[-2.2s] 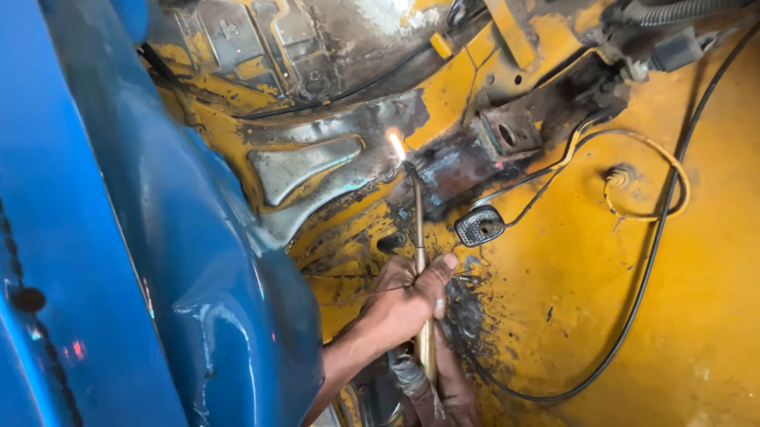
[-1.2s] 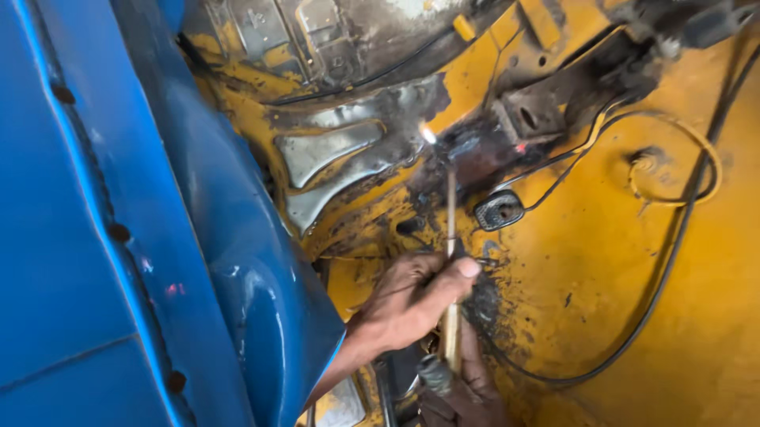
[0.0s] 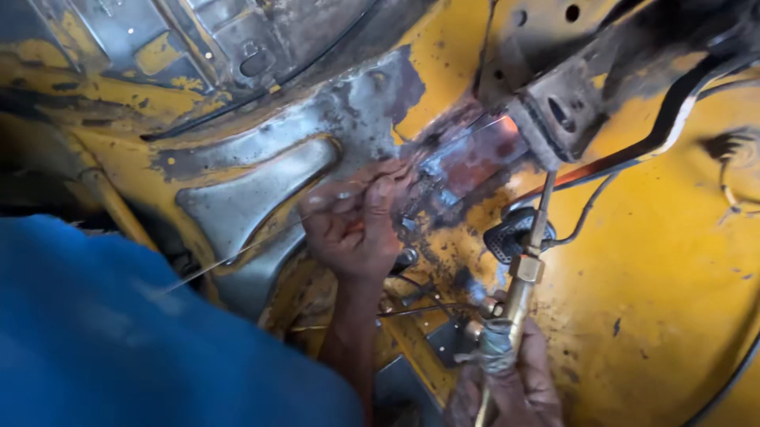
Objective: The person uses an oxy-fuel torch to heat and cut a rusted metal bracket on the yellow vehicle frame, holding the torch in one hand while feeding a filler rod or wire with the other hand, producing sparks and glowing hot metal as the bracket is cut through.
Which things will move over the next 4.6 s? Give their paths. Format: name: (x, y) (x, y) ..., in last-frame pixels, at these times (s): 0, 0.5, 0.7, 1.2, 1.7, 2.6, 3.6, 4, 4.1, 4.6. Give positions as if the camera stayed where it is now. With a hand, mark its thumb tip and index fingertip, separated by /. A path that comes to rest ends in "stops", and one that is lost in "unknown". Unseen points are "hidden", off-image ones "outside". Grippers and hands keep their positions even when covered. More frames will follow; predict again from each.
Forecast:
brass oxy-fuel torch: (526, 272) (509, 258) (508, 259) (507, 258) (508, 255) (506, 254) (507, 258) (505, 259) stops
thin metal filler rod: (311, 213) (329, 208) (331, 209) (333, 213) (332, 212) (331, 212) (343, 213) stops
left hand: (379, 186)/(352, 186) (385, 186)/(357, 185) (388, 186)/(358, 182) (393, 188)/(366, 183) (394, 188)/(370, 183) (394, 187)/(371, 183) (402, 189)/(383, 184) stops
right hand: (493, 360)/(501, 306) (474, 329)/(488, 286) (475, 338)/(484, 294) (459, 335)/(484, 287) (464, 331)/(481, 289) (466, 326)/(478, 293) (464, 326)/(484, 286) (463, 327)/(477, 290) (462, 324)/(478, 289) (463, 330)/(473, 294)

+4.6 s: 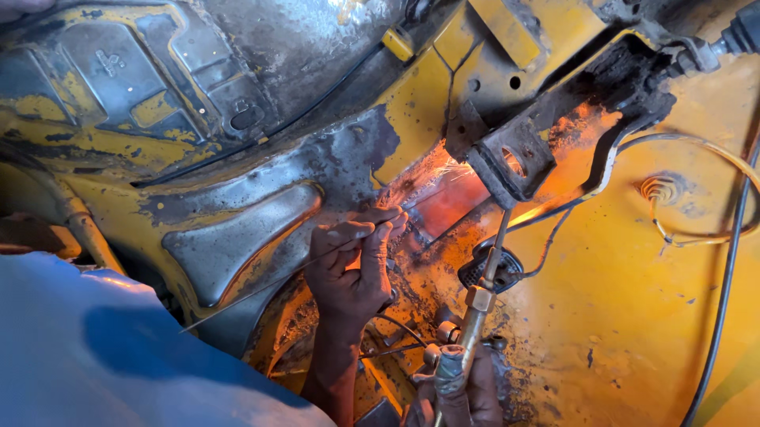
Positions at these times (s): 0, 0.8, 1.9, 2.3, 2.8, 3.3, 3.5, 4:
right hand: (446, 371)/(455, 334) (445, 365)/(458, 328) (446, 352)/(461, 326) (448, 358)/(463, 327) (446, 351)/(456, 323) (466, 324)/(455, 316) (462, 328)/(461, 312) (467, 327)/(456, 319)

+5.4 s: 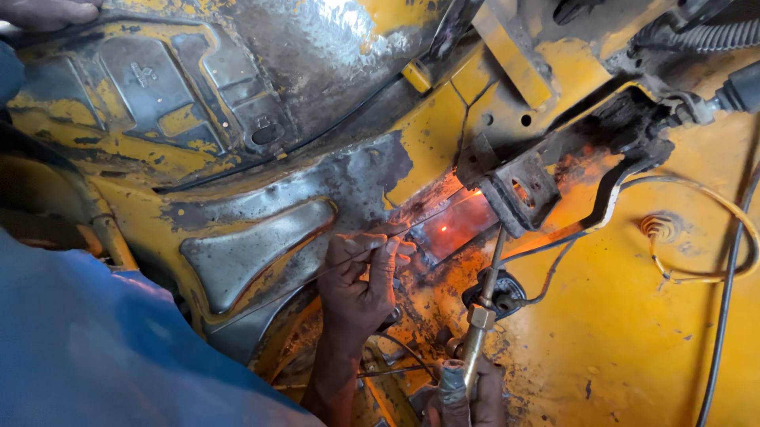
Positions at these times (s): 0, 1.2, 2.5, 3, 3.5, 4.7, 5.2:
right hand: (447, 382)/(458, 354) (445, 379)/(463, 349) (474, 336)/(457, 342) (471, 345)/(459, 335) (461, 372)/(466, 342) (470, 364)/(465, 344) (455, 383)/(468, 349)

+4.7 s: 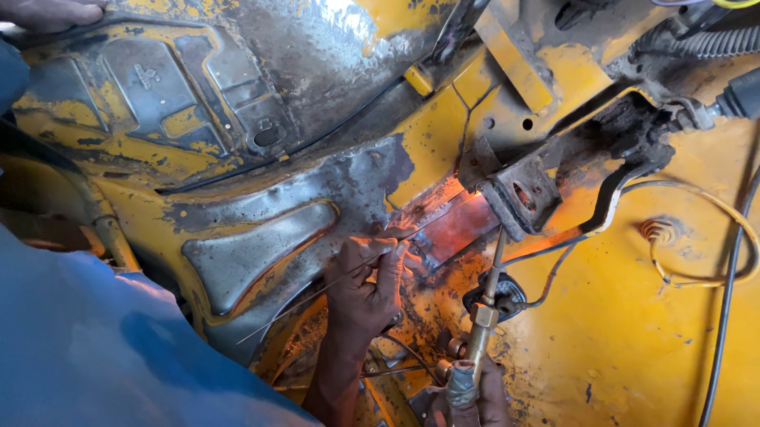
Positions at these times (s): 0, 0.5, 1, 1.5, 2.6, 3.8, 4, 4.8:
thin metal filler rod: (355, 268) (356, 270) (357, 269) (359, 268) (363, 268) (366, 270) stops
left hand: (400, 251)/(388, 248) (399, 251)/(388, 246) (400, 251)/(388, 246) (403, 250)/(390, 247) (405, 250)/(391, 248) (406, 246)/(408, 241) stops
right hand: (470, 366)/(465, 347) (455, 385)/(468, 351) stops

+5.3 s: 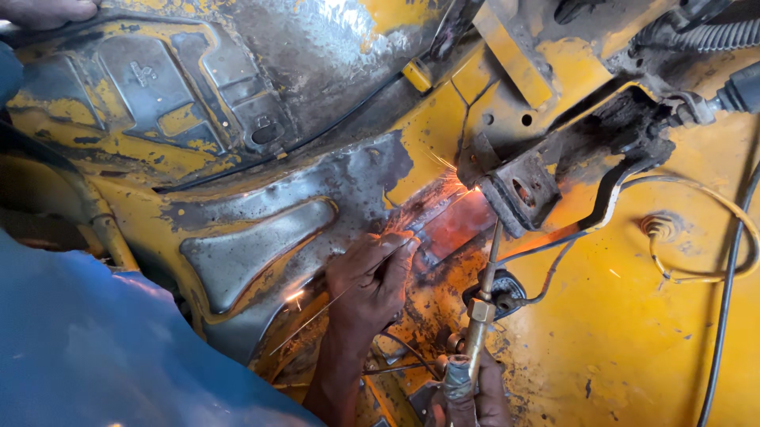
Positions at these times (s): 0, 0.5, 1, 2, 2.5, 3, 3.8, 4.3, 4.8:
thin metal filler rod: (370, 268) (372, 268) (373, 267) (377, 270) (378, 269) (378, 269) (381, 271) (369, 263) (376, 238)
left hand: (411, 244)/(409, 240) (411, 243)/(408, 237) (411, 245)/(407, 237) (413, 243)/(412, 235) (416, 243)/(413, 237) (415, 244)/(414, 237) (415, 244)/(412, 235) (403, 244)/(398, 238) (382, 244)/(374, 233)

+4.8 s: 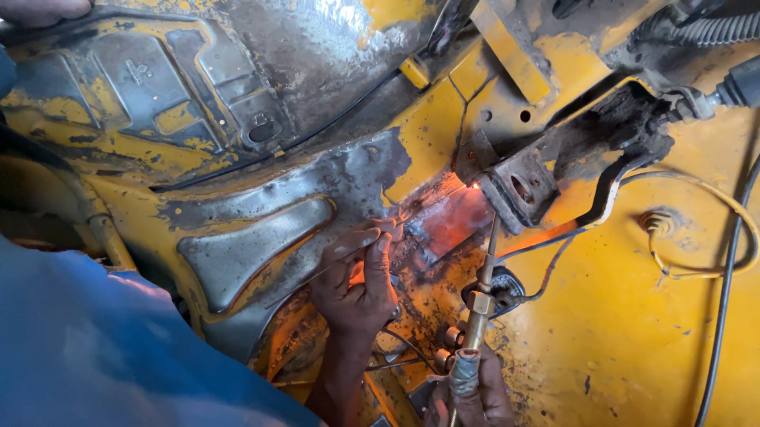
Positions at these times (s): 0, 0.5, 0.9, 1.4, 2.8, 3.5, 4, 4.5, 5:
left hand: (381, 241)/(372, 231) (379, 241)/(371, 231) (381, 241)/(374, 233) (380, 241)/(376, 234) (386, 240)/(382, 235) stops

